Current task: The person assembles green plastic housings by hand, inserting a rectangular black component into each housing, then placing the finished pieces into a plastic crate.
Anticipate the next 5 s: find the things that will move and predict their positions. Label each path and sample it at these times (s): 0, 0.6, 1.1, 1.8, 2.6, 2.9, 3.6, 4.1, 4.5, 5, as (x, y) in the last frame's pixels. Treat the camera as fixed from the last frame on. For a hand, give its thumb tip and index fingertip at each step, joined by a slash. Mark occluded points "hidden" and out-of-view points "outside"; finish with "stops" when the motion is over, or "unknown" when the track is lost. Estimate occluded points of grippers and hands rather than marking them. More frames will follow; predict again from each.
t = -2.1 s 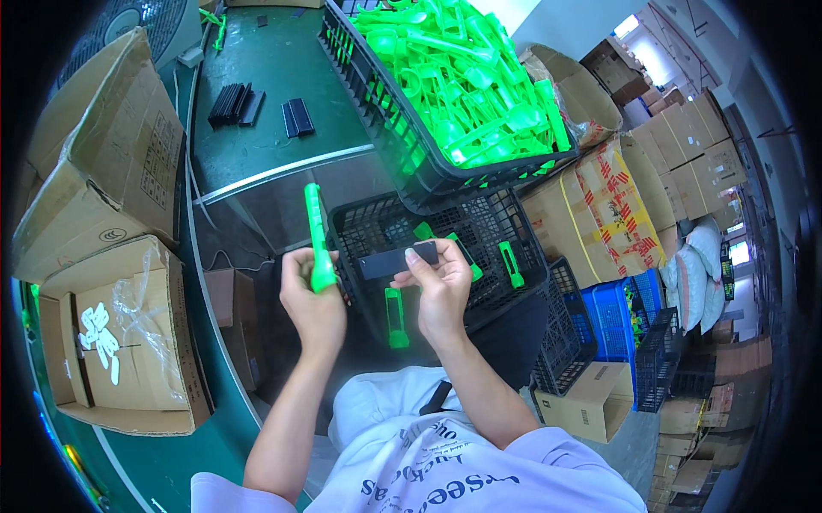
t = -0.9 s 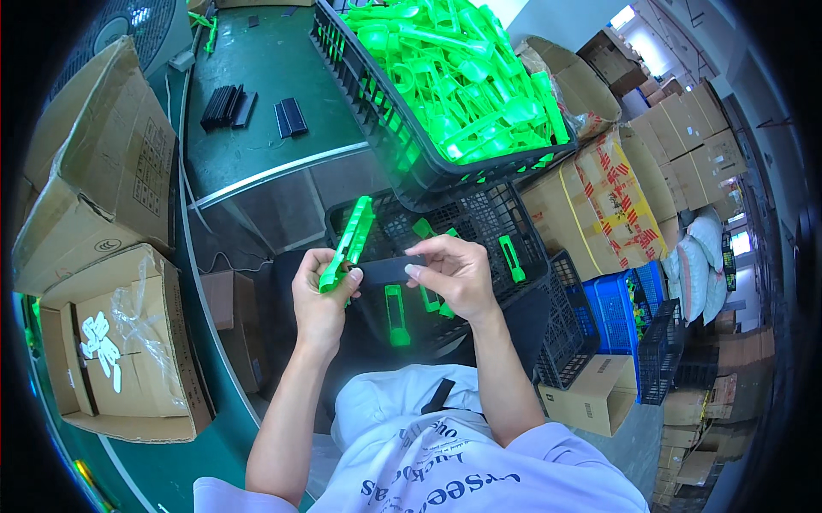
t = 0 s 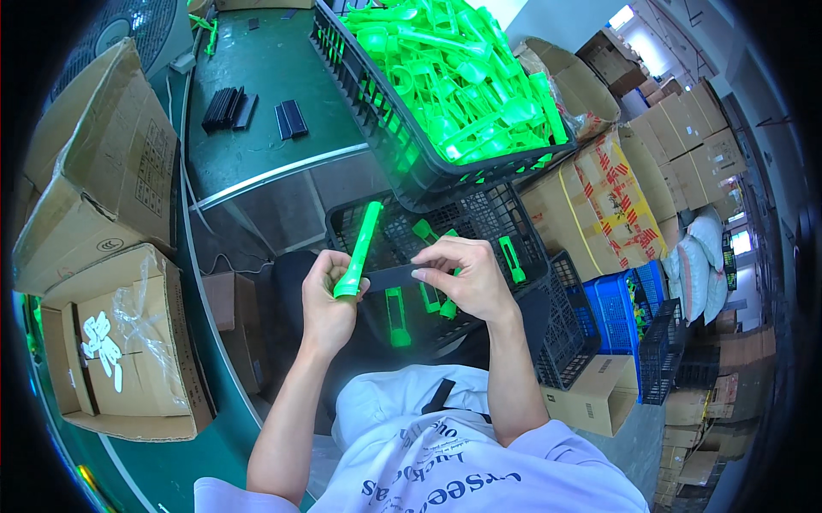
green plastic housing: (360, 250) (346, 245) (381, 254) (389, 254) (382, 260) (382, 256) (389, 274) (384, 280) (386, 284) (392, 292)
black rectangular panel: (392, 276) (387, 268) (403, 257) (395, 265) (390, 262) (386, 266) (394, 273) (389, 279) (392, 284) (402, 290)
left hand: (363, 278)/(354, 269) (358, 271)/(344, 263) (353, 262)/(367, 262) (362, 269)/(376, 261) (356, 269)/(364, 275) (356, 270)/(365, 274) (361, 272)/(366, 278) (372, 283)/(364, 280) (377, 287)/(365, 292) (384, 299)/(367, 287)
right hand: (418, 273)/(419, 263) (407, 277)/(412, 269) (424, 255)/(436, 239) (412, 268)/(421, 258) (414, 258)/(420, 248) (406, 261)/(412, 249) (425, 260)/(436, 246) (419, 273)/(440, 277) (416, 283)/(445, 273) (426, 313)/(446, 263)

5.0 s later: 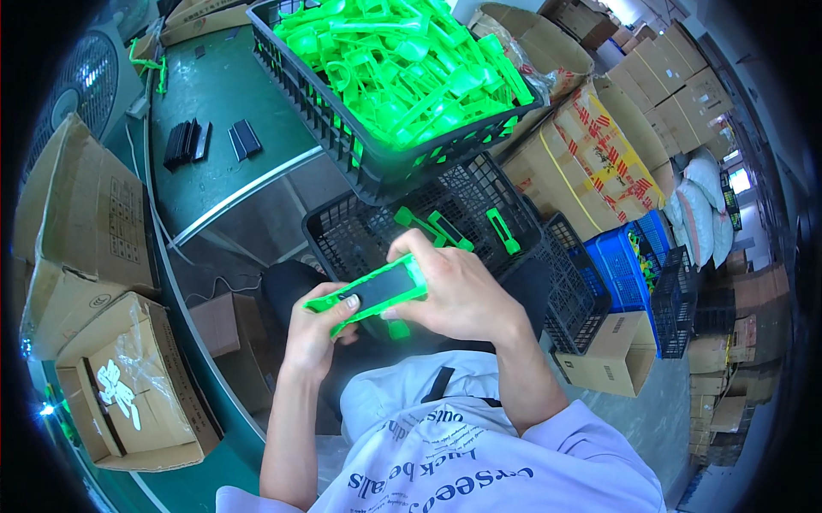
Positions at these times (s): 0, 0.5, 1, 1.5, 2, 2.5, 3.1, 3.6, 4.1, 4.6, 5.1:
green plastic housing: (369, 292) (459, 263) hidden hidden hidden hidden hidden hidden hidden hidden hidden
black rectangular panel: (379, 289) (459, 263) hidden hidden hidden hidden hidden hidden hidden hidden hidden
green plastic housing: hidden hidden (382, 266) (354, 251) (375, 255) (380, 256) (376, 257) (363, 267) (366, 256) (380, 260) (385, 263)
black rectangular panel: (250, 137) (250, 137) (250, 137) (250, 137) (268, 125) (268, 125) (254, 129) (317, 221) (385, 266) (383, 268) (378, 277)
left hand: (358, 302)/(341, 292) (363, 300)/(318, 260) (304, 268)/(339, 260) (313, 267)/(320, 263) (329, 266)/(335, 260) (331, 269)/(337, 263) (336, 269)/(340, 262) (339, 276)/(337, 267) (346, 289)/(348, 268) (356, 291)/(362, 275) (359, 291)/(368, 274)
right hand: (396, 311)/(408, 257) (454, 111)/(452, 98) (374, 227)/(356, 236) (248, 135)/(252, 105) (258, 119)/(262, 96) (251, 126)/(267, 105) (251, 130)/(257, 106) (313, 238)/(296, 170) (384, 259)/(384, 249) (386, 254)/(390, 237) (380, 271)/(380, 261)

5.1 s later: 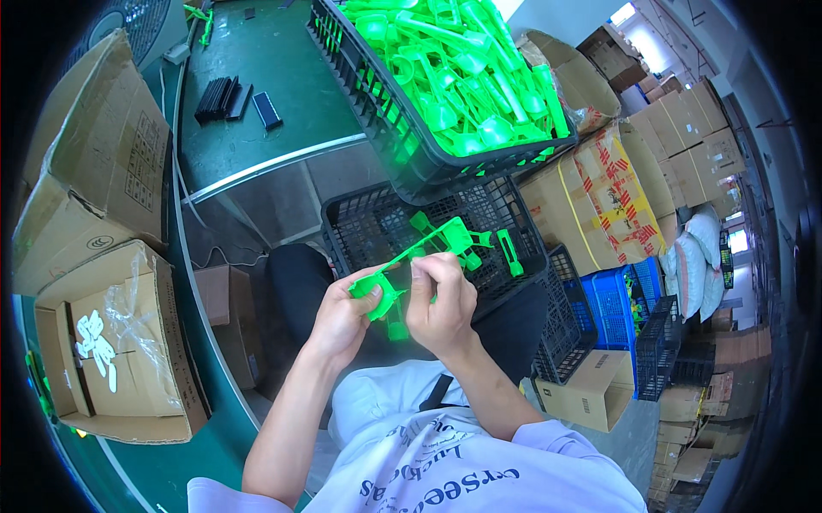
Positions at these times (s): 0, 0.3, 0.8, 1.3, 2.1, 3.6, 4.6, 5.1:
green plastic housing: (408, 262) (404, 261) (397, 267) (400, 268) (396, 270) (438, 272) hidden hidden
black rectangular panel: (408, 273) (408, 270) (407, 264) (408, 264) (399, 269) (438, 272) hidden hidden
green plastic housing: hidden hidden hidden hidden hidden hidden (264, 233) (345, 220)
left hand: (385, 284)/(395, 269) (382, 285)/(391, 271) (378, 282)/(382, 279) (376, 284)/(385, 276) (371, 285)/(375, 283) (393, 288)/(345, 250) (290, 245)/(304, 243) (354, 250)/(368, 248)
right hand: (417, 267)/(421, 257) (418, 259)/(426, 244) (422, 251)/(434, 223) (426, 255)/(435, 248) (433, 249)/(452, 237) (519, 170)/(530, 152) (304, 247)/(316, 236) (271, 111)/(281, 99)

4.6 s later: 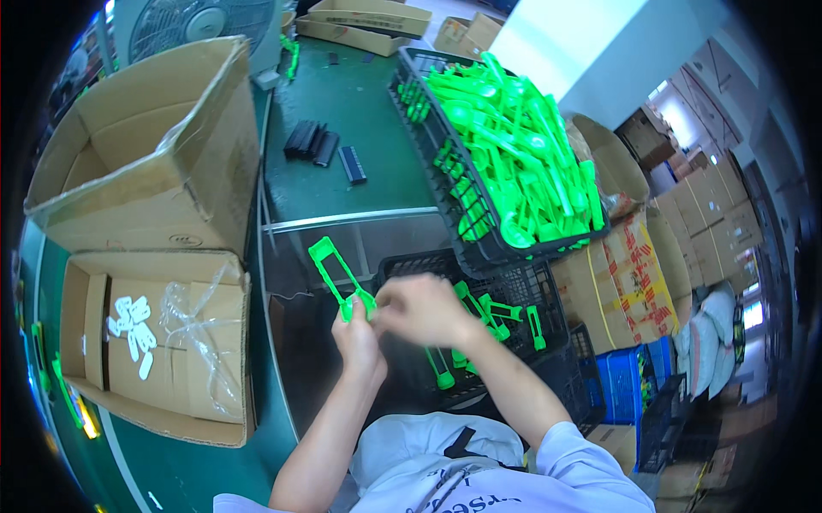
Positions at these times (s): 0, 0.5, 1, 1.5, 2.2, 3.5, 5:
green plastic housing: (340, 277) (413, 281) (418, 282) (421, 284) stops
black rectangular panel: hidden hidden (365, 166) (355, 173) (364, 172) (367, 176) (400, 183)
black rectangular panel: hidden hidden hidden hidden hidden (352, 178) (385, 191)
left hand: (364, 293)/(375, 294) (417, 308)/(429, 309) (423, 310)/(435, 311) (425, 311)/(436, 312) (427, 312)/(438, 313) (428, 313)/(441, 314) (424, 314)/(434, 313)
right hand: (383, 298)/(391, 290) (355, 165)/(366, 156) (359, 164)/(371, 159) (348, 169)/(358, 161) (359, 166)/(365, 159) (359, 171)/(366, 163) (384, 174)/(407, 162)

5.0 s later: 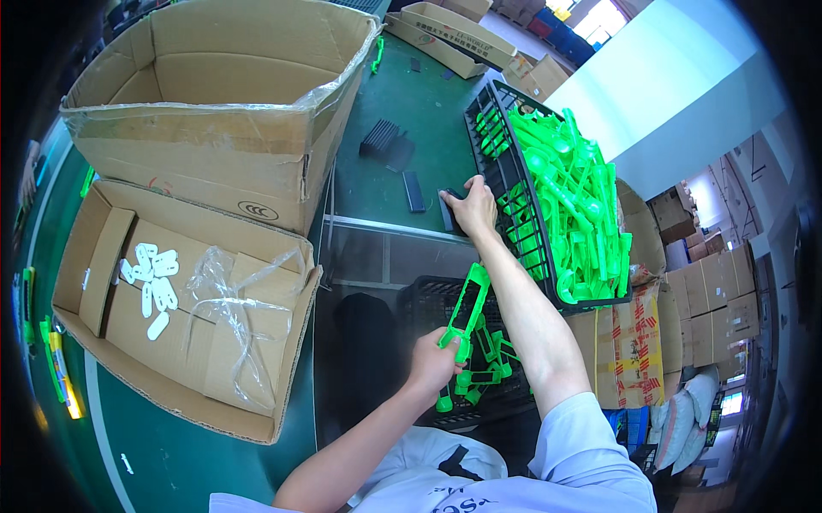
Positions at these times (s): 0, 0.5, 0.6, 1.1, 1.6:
green plastic housing: (466, 312) (471, 314) (468, 312) (453, 335) (485, 337)
black rectangular panel: (456, 208) (462, 193) (459, 189) (469, 286) (507, 336)
left hand: (458, 339)/(466, 340) (461, 341)/(469, 342) (461, 341)/(468, 342) (456, 336)/(457, 329) (472, 350)/(477, 344)
right hand: (444, 195)/(467, 189) (443, 197)/(469, 189) (442, 195)/(467, 187) (473, 260)/(456, 264) (521, 318)/(516, 326)

